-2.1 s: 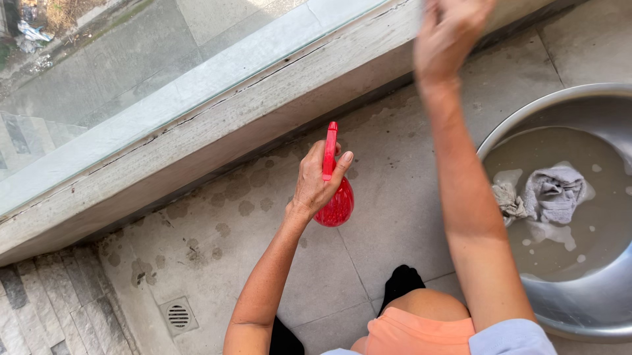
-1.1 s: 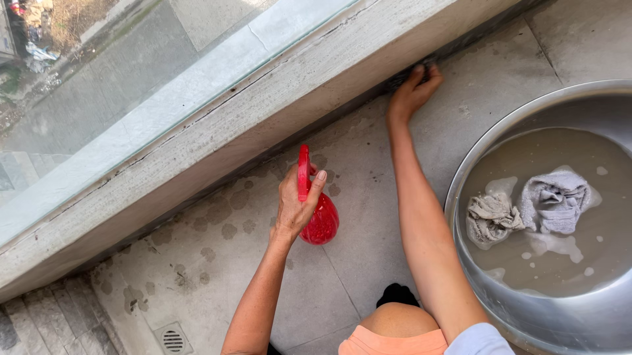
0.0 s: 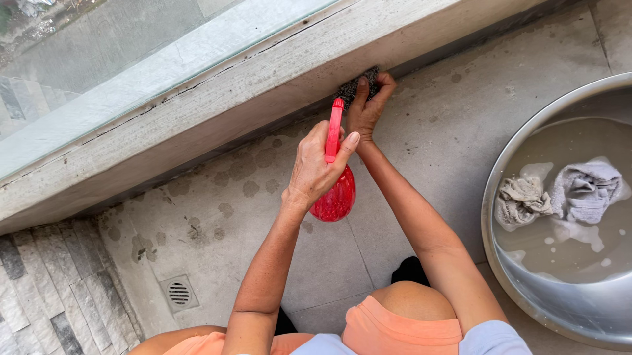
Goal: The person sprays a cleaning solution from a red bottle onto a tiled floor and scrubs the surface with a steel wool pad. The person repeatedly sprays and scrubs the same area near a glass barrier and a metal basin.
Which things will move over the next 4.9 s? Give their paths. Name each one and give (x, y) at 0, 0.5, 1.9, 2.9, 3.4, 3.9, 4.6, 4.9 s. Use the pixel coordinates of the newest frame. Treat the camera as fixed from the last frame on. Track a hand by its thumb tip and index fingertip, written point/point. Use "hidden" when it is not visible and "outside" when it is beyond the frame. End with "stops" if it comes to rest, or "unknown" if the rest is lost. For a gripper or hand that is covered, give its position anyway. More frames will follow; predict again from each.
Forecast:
red spray bottle: (333, 177) (327, 184) (350, 172) (446, 117) (447, 132) (416, 146) (375, 171) (353, 201)
steel wool pad: (357, 87) (373, 91) (434, 34) (446, 37) (501, 11) (498, 20) (467, 73) (494, 41)
left hand: (357, 137)/(339, 143) (352, 141)/(334, 143) (370, 128)/(354, 132) (507, 66)/(463, 78) (505, 89)/(461, 91) (454, 107)/(421, 121) (416, 137)/(386, 137) (394, 174)/(369, 168)
right hand: (365, 78)/(376, 75) (382, 75)/(393, 74) (442, 19)/(454, 17) (455, 28)/(469, 17) (505, 5)/(527, 0) (504, 21)/(512, 19) (471, 69)/(471, 61) (499, 38)/(517, 30)

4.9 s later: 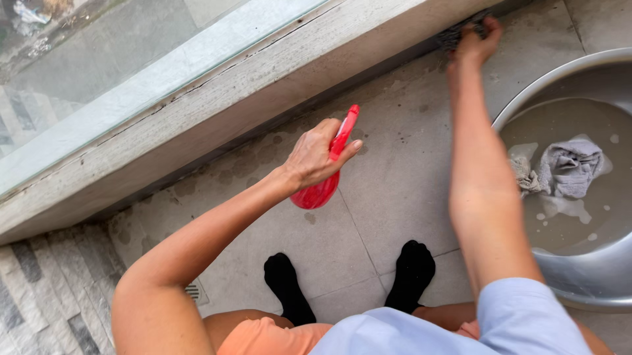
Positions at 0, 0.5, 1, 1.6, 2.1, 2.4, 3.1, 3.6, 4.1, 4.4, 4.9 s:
red spray bottle: (321, 176) (312, 182) (310, 182) (305, 177) (302, 178) (295, 176) (302, 182) (302, 182) (245, 207) (243, 213) (239, 217)
steel wool pad: (464, 32) (498, 8) (470, 15) (412, 38) (395, 51) (407, 45) (384, 82) (386, 86) (367, 94) (306, 112) (371, 94)
left hand: (359, 145)/(337, 143) (341, 153)/(326, 146) (336, 155)/(324, 151) (329, 148)/(318, 139) (324, 145)/(313, 140) (318, 144)/(306, 137) (328, 151)/(311, 155) (326, 143)/(310, 149) (271, 168)/(253, 176) (261, 173)/(249, 180) (251, 179)/(248, 181)
right hand: (468, 28)/(484, 20) outside (465, 15)/(488, 6) (414, 34)/(421, 26) (391, 51)/(398, 45) (399, 51)/(410, 44) (377, 79)/(389, 75) (381, 80)/(394, 76) (363, 90)/(371, 87) (302, 113)/(308, 110) (369, 88)/(382, 86)

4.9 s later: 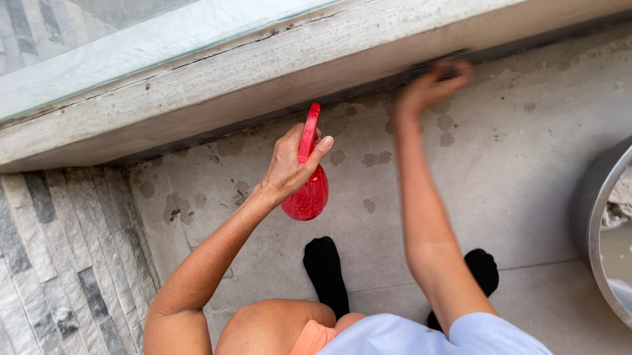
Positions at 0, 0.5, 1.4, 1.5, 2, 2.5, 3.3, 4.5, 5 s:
red spray bottle: (306, 180) (321, 191) (318, 188) (318, 188) (309, 181) (306, 181) (385, 126) (421, 96) (434, 96)
steel wool pad: (442, 67) (445, 83) (368, 106) (383, 103) (387, 97) (483, 70) hidden hidden hidden
left hand: (331, 139)/(317, 141) (363, 157)/(342, 161) (354, 149)/(335, 153) (354, 148)/(337, 153) (342, 137)/(327, 143) (336, 140)/(323, 148) (453, 93)/(419, 101) (483, 64)/(445, 74) (497, 69)/(460, 80)
right hand: (445, 60)/(454, 61) (454, 74)/(462, 74) (381, 95)/(384, 91) (394, 97)/(393, 93) (389, 108)/(386, 97) (451, 85)/(450, 81) (406, 96)/(401, 101) outside outside

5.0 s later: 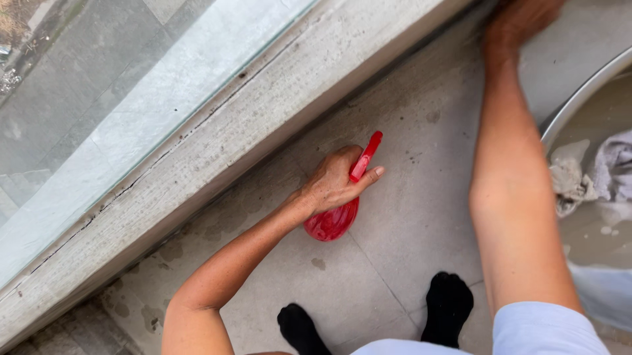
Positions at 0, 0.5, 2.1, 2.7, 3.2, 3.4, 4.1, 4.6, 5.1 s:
red spray bottle: (337, 205) (332, 209) (298, 314) outside outside outside (213, 346) outside (197, 351)
steel wool pad: hidden hidden (429, 178) (280, 243) (261, 246) (254, 247) (231, 251) (175, 280) (168, 278)
left hand: (385, 171)/(363, 174) (375, 175)/(358, 174) (319, 276)/(305, 282) (237, 323)/(236, 323) (213, 323)/(217, 326) (201, 323)/(206, 326) (199, 314)/(205, 319) (178, 328)/(188, 332) (170, 325)/(184, 328)

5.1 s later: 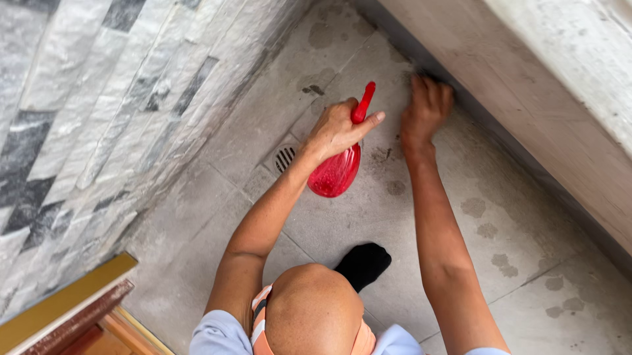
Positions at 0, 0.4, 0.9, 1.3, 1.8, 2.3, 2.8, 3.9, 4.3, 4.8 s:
red spray bottle: (338, 158) (331, 150) (311, 146) (313, 137) (318, 136) (319, 145) (321, 138) (305, 180) (305, 182) (309, 185)
steel wool pad: (423, 81) (424, 88) (314, 40) (358, 28) (368, 22) (384, 33) hidden (321, 101) (361, 139) (342, 132)
left hand: (382, 116)/(358, 125) (364, 104)/(342, 117) (330, 89)/(318, 104) (334, 80)/(321, 97) (340, 79)/(323, 98) (339, 89)/(326, 107) (344, 80)/(329, 101) (333, 136)/(314, 149) (331, 140)/(314, 148) (336, 146)/(320, 149)
right hand: (422, 88)/(414, 74) (427, 100)/(422, 87) (321, 52)/(309, 41) (358, 38)/(352, 24) (366, 31)/(359, 21) (382, 47)/(375, 31) (330, 68)/(331, 63) (325, 112)/(314, 101) (369, 149)/(358, 141) (352, 131)/(340, 128)

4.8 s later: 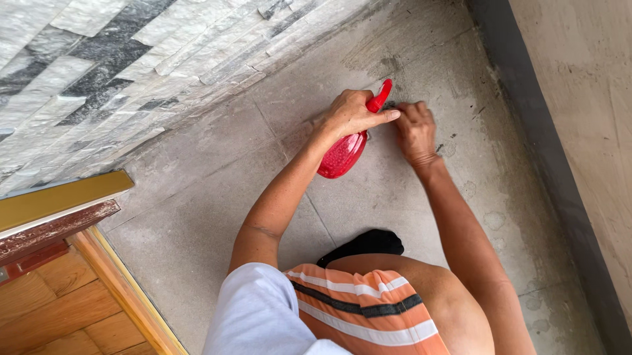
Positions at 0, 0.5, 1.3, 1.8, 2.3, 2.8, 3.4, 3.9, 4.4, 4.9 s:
red spray bottle: (347, 144) (346, 146) (340, 148) (342, 148) (342, 148) (359, 150) (353, 166) (364, 187) stops
steel wool pad: (397, 108) (427, 72) (372, 76) (378, 73) (394, 85) (452, 116) (497, 148) (499, 151) (500, 157) (499, 157)
left hand: (398, 116)/(372, 114) (396, 113)/(373, 116) (390, 109)/(366, 118) (389, 107)/(365, 114) (390, 109)/(366, 118) (410, 120)/(381, 125) (405, 145)/(380, 147) (421, 183)/(396, 174) (418, 191)/(392, 178) (419, 193)/(395, 177)
right hand: (405, 112)/(398, 104) (428, 80)/(418, 75) (378, 88)/(369, 82) (378, 81)/(375, 71) (392, 95)/(392, 87) (450, 130)/(448, 118) (491, 158)/(492, 149) (494, 158)/(497, 152) (495, 162)/(498, 157) (494, 166)/(498, 160)

